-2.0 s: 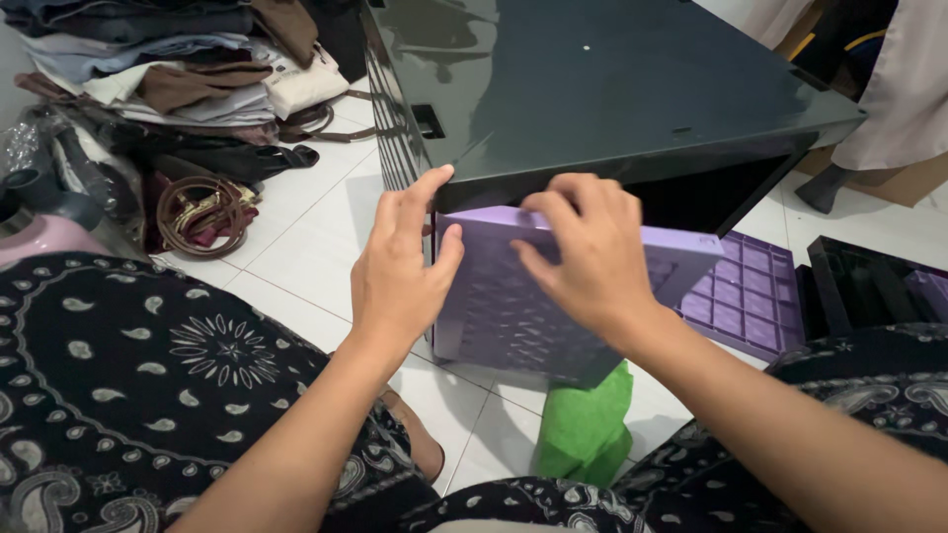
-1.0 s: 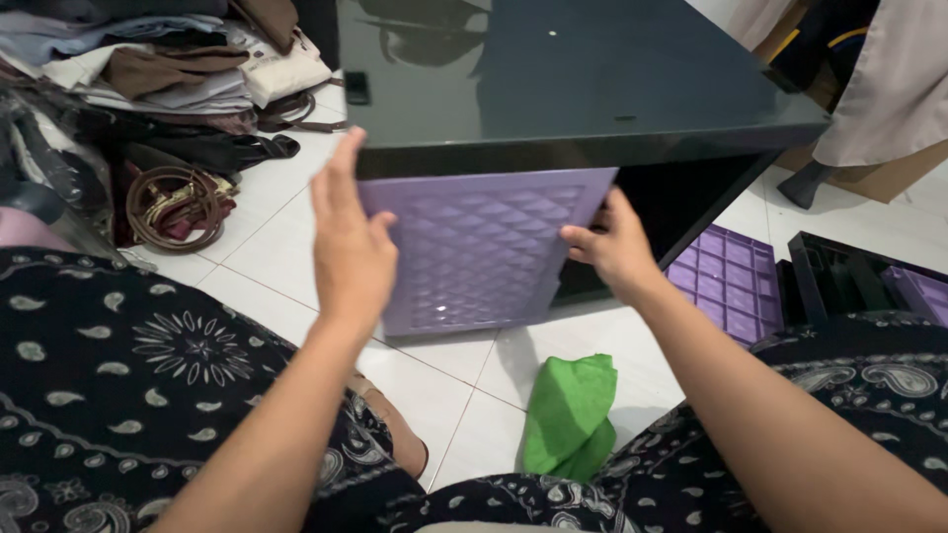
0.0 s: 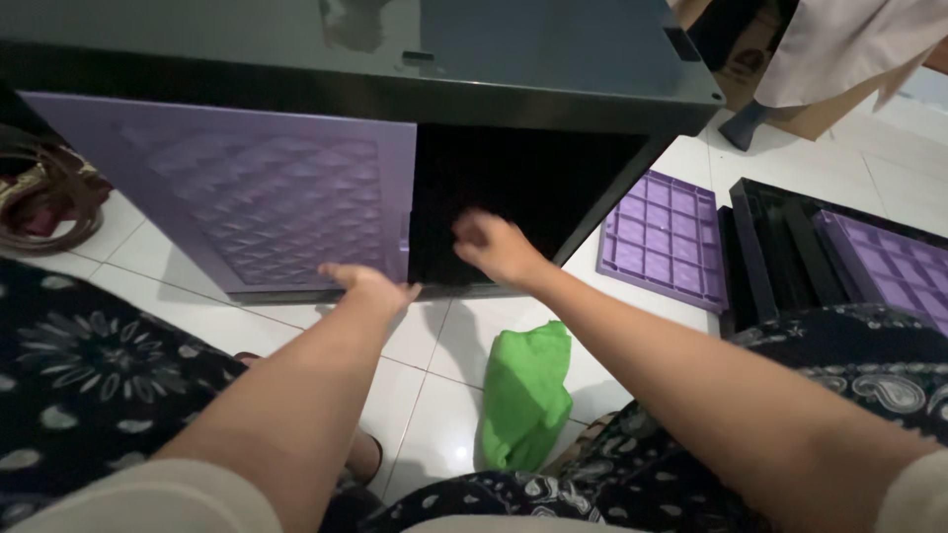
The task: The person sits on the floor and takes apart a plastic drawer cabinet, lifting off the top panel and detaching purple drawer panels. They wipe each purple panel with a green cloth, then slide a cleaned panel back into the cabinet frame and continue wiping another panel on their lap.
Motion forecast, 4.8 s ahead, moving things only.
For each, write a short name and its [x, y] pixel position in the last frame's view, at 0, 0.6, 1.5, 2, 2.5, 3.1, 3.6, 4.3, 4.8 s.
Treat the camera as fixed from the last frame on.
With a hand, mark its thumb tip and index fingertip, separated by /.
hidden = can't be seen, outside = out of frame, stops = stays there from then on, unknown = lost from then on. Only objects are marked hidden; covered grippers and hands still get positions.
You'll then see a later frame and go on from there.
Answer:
purple plastic door panel: [274, 195] outside stops
purple plastic door panel: [662, 237] [662, 237] [642, 236] [565, 263] [454, 339] [376, 330] [491, 325] [468, 101] [365, 107]
green cloth: [526, 394] [526, 394] [526, 394] [526, 394] [526, 394] [520, 379] [670, 232] [697, 28] [420, 135]
left hand: [319, 273]/[353, 299] [544, 284]/[542, 300] [586, 290]/[580, 301] [522, 313]/[510, 284] [387, 359]/[396, 339] [294, 358]/[313, 336] [383, 352]/[387, 326] [329, 150]/[349, 136] [202, 143]/[243, 117]
right hand: [460, 250]/[460, 229] [592, 289]/[602, 271] [595, 281]/[607, 271] [494, 250]/[514, 260] [489, 287]/[494, 293] [510, 387]/[512, 402] [654, 249]/[681, 257] [655, 52]/[696, 7] [326, 152]/[345, 84]

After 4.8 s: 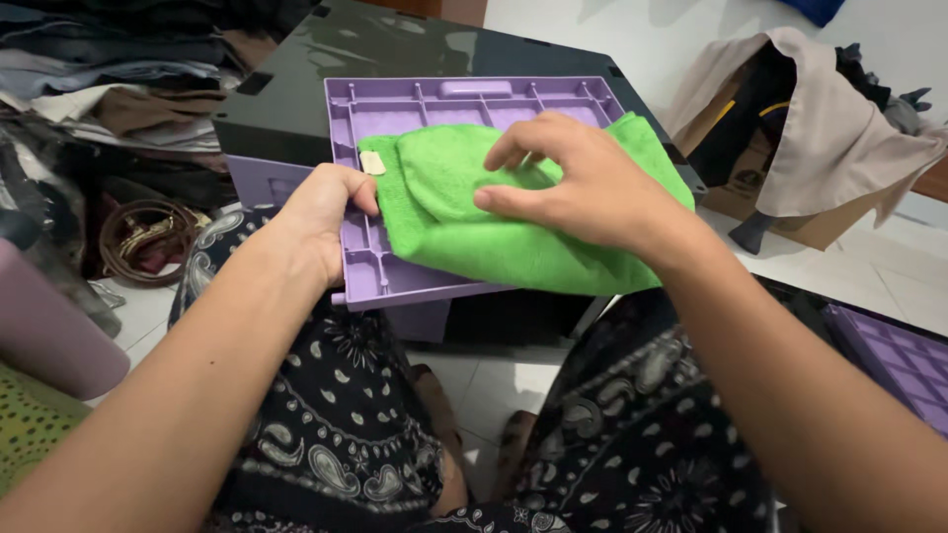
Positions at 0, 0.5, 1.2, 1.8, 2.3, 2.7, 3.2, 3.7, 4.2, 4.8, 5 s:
purple plastic door panel: [481, 185] [485, 192] [469, 211] [487, 211] [494, 215] [492, 213] [489, 215] [477, 252] stops
green cloth: [526, 207] [532, 231] [792, 296] [586, 365] [580, 368] [581, 364] [597, 410] [549, 348] [568, 386] [565, 379] [568, 378]
left hand: [373, 199]/[399, 185] [376, 204]/[397, 198] [320, 243]/[323, 211] [485, 258]/[484, 196] [472, 256]/[486, 215] [478, 265]/[488, 216] [480, 265]/[482, 210] [471, 210]/[478, 209] [532, 287]/[512, 303] [349, 169]/[352, 179] [202, 147]/[203, 154]
right hand: [481, 210]/[491, 169] [459, 246]/[465, 172] [714, 306]/[717, 282] [502, 296]/[516, 266] [523, 297]/[520, 268] [519, 280]/[514, 246] [545, 319]/[543, 295] [541, 362]/[517, 309] [504, 372]/[474, 328] [504, 372]/[480, 323] [506, 371]/[484, 322]

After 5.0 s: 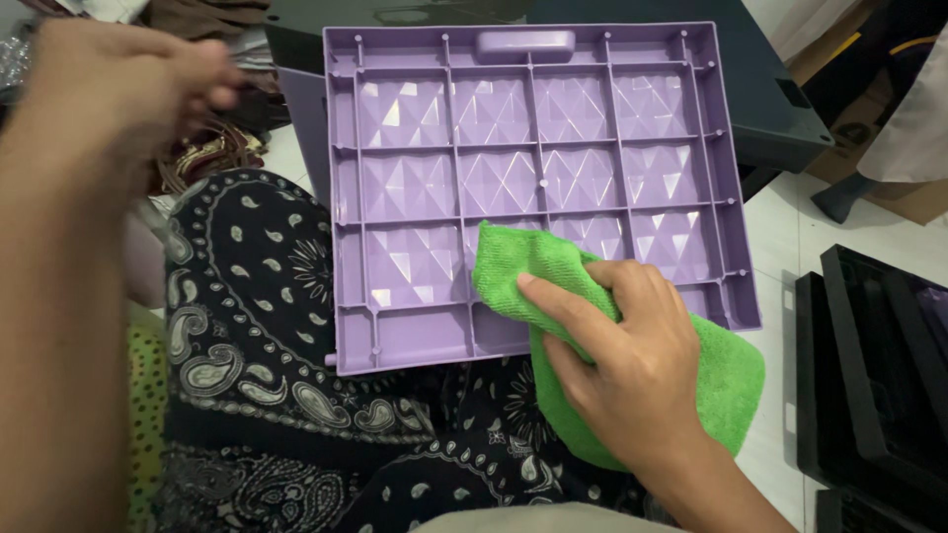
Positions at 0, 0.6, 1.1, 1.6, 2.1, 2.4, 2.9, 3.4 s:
purple plastic door panel: [539, 187] [539, 187] [539, 187] [539, 187] [539, 187] [539, 187] [551, 173] [551, 170]
left hand: [213, 60]/[216, 70] [507, 116]/[471, 139] [591, 215]/[559, 270] [572, 219]/[575, 220] [255, 81]/[250, 82] [318, 110]/[282, 106] [421, 83]/[380, 31] [549, 152]/[534, 72]
right hand: [551, 335]/[532, 280] [546, 338]/[525, 282] [540, 353]/[538, 323] [547, 347]/[539, 313] [546, 346]/[542, 308] [559, 336]/[556, 286] [584, 258]/[589, 226] [569, 252]/[588, 222]

